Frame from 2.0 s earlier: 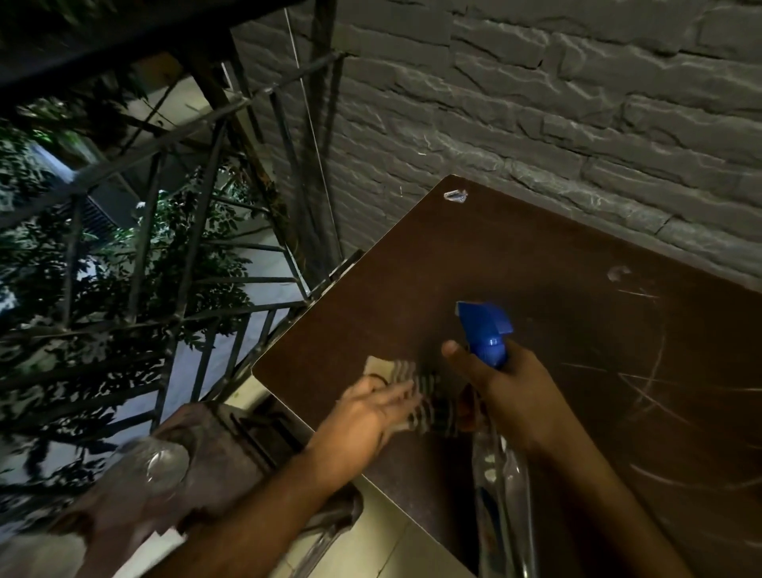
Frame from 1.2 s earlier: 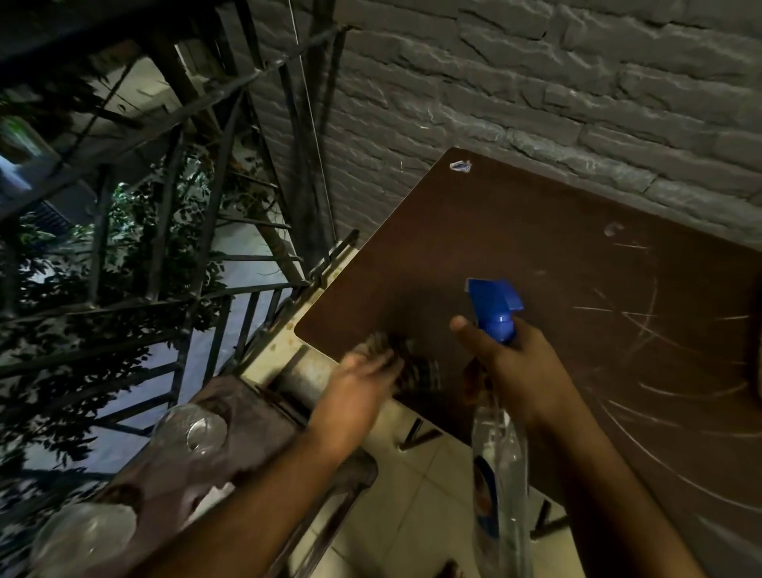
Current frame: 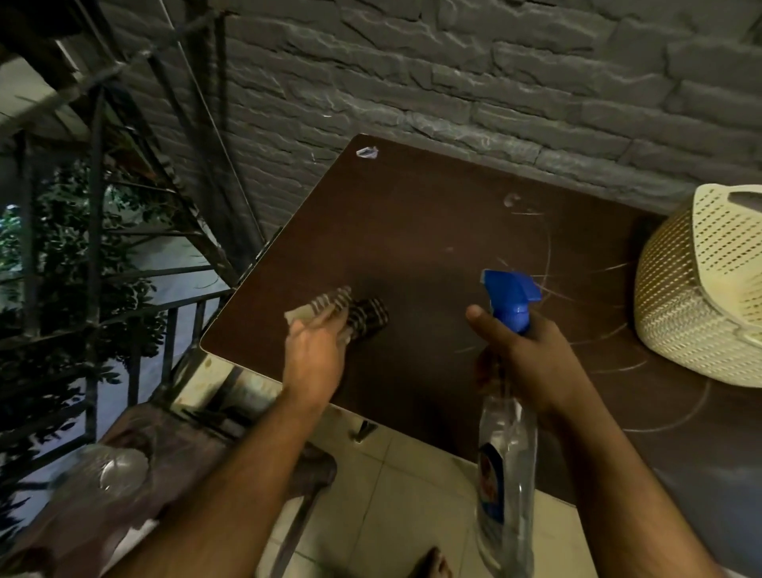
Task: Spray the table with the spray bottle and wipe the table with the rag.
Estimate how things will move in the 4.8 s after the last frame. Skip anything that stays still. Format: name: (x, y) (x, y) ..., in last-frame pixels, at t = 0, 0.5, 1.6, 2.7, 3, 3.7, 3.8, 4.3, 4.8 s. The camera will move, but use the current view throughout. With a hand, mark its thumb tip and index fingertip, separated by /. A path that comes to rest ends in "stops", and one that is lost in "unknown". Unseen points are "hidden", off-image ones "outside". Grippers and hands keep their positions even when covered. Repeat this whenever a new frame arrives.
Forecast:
checkered rag: (350, 315) (382, 323) (491, 310) (402, 186) (418, 167) (479, 169) (490, 171) (535, 183) (527, 207)
clear spray bottle with blue nozzle: (507, 427) (540, 448) (602, 326) (556, 222) (567, 235) (595, 227) (600, 227) (604, 231) (611, 253)
left hand: (346, 337)/(348, 311) (389, 346)/(398, 320) (477, 322)/(489, 308) (390, 198)/(393, 183) (414, 179)/(410, 161) (473, 181)/(472, 171) (486, 181)/(484, 171) (538, 199)/(542, 189) (518, 215)/(518, 206)
right hand: (471, 307)/(479, 325) (506, 325)/(512, 342) (557, 246)/(558, 261) (539, 161)/(544, 186) (540, 185)/(544, 205) (587, 174)/(588, 195) (589, 175)/(591, 196) (594, 181)/(594, 202) (605, 196)/(606, 218)

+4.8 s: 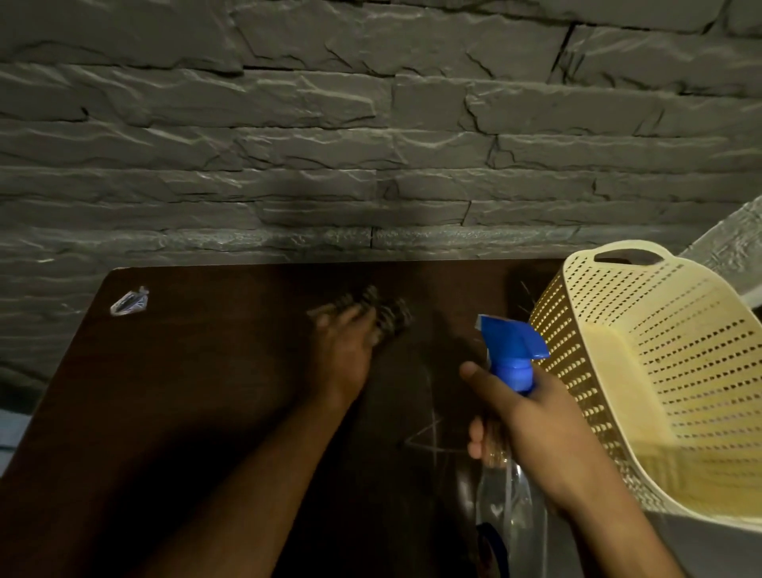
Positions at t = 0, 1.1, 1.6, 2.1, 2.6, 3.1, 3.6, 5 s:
checkered rag: (379, 315) (409, 448) (345, 490) (312, 568) outside outside outside outside
clear spray bottle with blue nozzle: (507, 477) outside outside outside outside outside outside outside
left hand: (371, 332)/(369, 314) (371, 442)/(362, 412) (327, 488)/(312, 451) (326, 559)/(314, 512) outside outside outside outside
right hand: (465, 366)/(478, 385) outside outside outside outside outside unknown

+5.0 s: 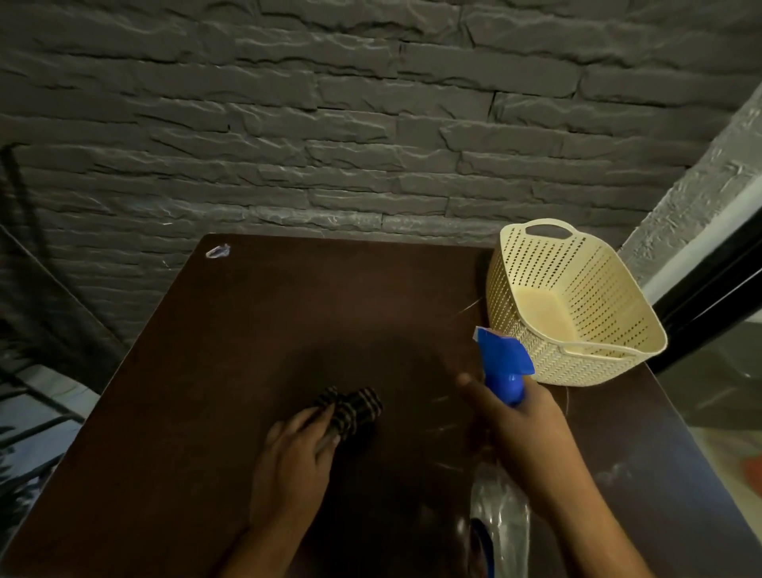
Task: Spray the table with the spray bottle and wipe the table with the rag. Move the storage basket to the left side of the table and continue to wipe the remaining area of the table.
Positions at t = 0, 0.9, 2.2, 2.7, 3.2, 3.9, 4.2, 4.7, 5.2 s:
checkered rag: (349, 411) (382, 386) hidden hidden hidden (399, 424) stops
clear spray bottle with blue nozzle: (498, 479) (474, 354) (480, 361) stops
cream perforated storage basket: (568, 306) (568, 306) (568, 306) (562, 289) (566, 296) (513, 181) (419, 153) (274, 190) (218, 245)
left hand: (330, 430)/(324, 399) (379, 409)/(369, 381) (488, 276)/(475, 269) (519, 282)/(480, 267) (519, 282)/(506, 266) (443, 179)/(449, 153) (339, 157)/(349, 130) (184, 184)/(198, 168) (141, 241)/(154, 234)
right hand: (459, 379)/(473, 396) (467, 284)/(479, 287) (627, 287)/(628, 241) (630, 309)/(645, 276) (651, 309)/(627, 291) (590, 194)/(574, 179) (498, 157)/(498, 141) (339, 193)/(333, 183) (274, 239)/(274, 233)

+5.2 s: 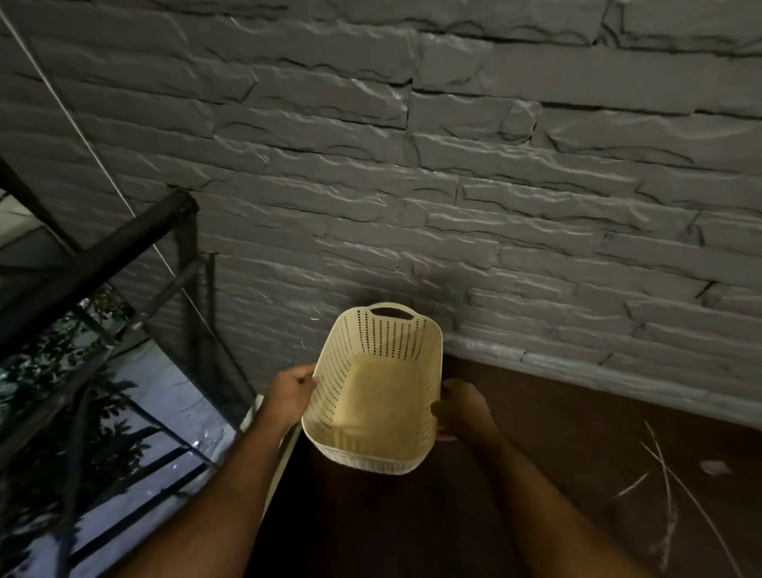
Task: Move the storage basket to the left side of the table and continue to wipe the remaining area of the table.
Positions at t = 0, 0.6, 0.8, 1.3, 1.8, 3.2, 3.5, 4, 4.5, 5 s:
checkered rag: outside outside outside outside outside (513, 487) (502, 462) (502, 421) (607, 422) (579, 389)
clear spray bottle with blue nozzle: outside outside outside outside outside (654, 564) (663, 549) (711, 566) (707, 548) (716, 551)
cream perforated storage basket: (375, 391) (378, 386) (378, 385) (358, 374) stops
left hand: (314, 383)/(322, 372) (318, 370)/(324, 359) (318, 370)/(323, 358) (418, 399)/(418, 380) outside/(566, 549) (525, 485)/(534, 492) (517, 454)/(519, 456) (535, 425)/(521, 416) (607, 426)/(603, 410) (585, 395)/(579, 380)
right hand: (436, 411)/(433, 398) (433, 407)/(432, 392) (434, 406)/(433, 389) (482, 387)/(490, 367) outside (650, 478)/(643, 467) (665, 466)/(656, 453) (714, 487)/(714, 473) (711, 478)/(715, 470) (719, 483)/(712, 476)

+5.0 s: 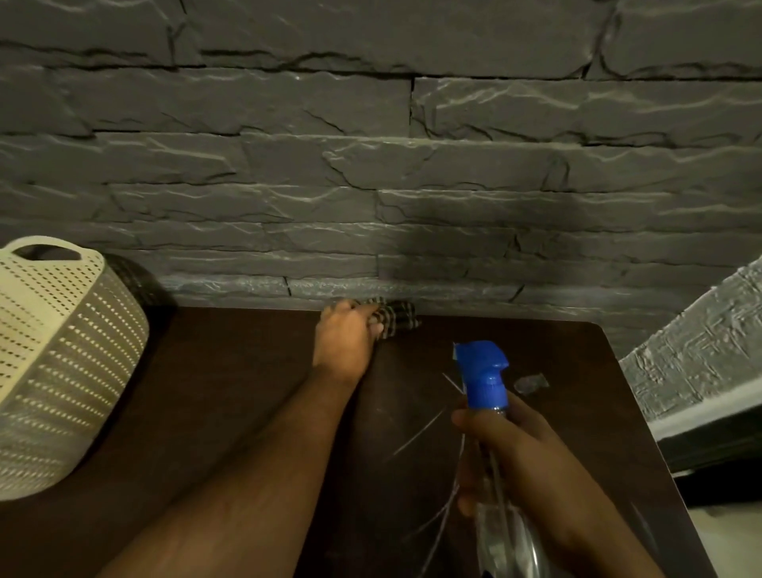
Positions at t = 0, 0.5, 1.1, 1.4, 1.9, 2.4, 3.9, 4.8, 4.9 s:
checkered rag: (389, 317) (427, 329) (403, 321) (330, 323) (315, 342) (336, 345) (386, 360) (468, 456) (417, 390)
clear spray bottle with blue nozzle: (499, 507) (500, 510) (509, 515) (501, 531) (440, 530) outside outside outside outside
left hand: (374, 322)/(372, 305) (432, 351)/(434, 337) (405, 335)/(405, 316) (330, 339)/(325, 321) (307, 358)/(295, 337) (324, 358)/(313, 336) (389, 389)/(388, 365) (448, 466)/(451, 433) (403, 415)/(395, 392)
right hand: (450, 418)/(451, 407) (460, 421)/(459, 404) (470, 436)/(470, 419) (464, 456)/(466, 426) outside/(413, 546) outside/(484, 552) outside/(450, 564) outside outside

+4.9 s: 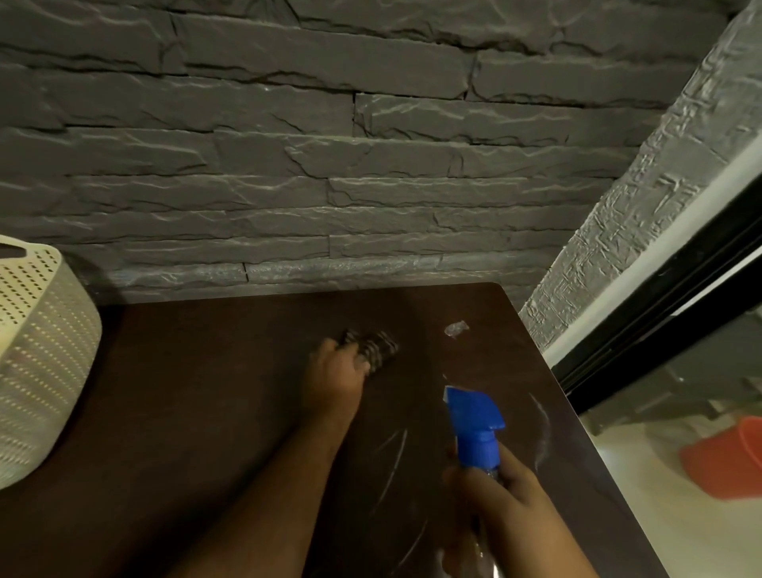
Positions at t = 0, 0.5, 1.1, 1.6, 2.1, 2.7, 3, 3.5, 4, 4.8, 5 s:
checkered rag: (371, 349) (335, 341) (320, 392) (184, 458) (186, 467) (198, 500) (227, 509) (382, 565) (345, 460) (379, 410) (423, 521)
clear spray bottle with blue nozzle: (480, 512) (500, 553) outside outside outside outside outside outside outside outside outside
left hand: (365, 361)/(355, 348) (329, 352)/(318, 342) (319, 411)/(305, 393) (181, 489)/(159, 477) (181, 496)/(156, 478) (192, 527)/(166, 503) (239, 530)/(218, 496) outside/(357, 536) (328, 479)/(321, 449) (388, 445)/(385, 416) (383, 483)/(391, 452)
right hand: (440, 486)/(442, 439) (462, 509)/(462, 457) outside/(491, 555) outside outside outside outside outside outside outside/(459, 567) outside

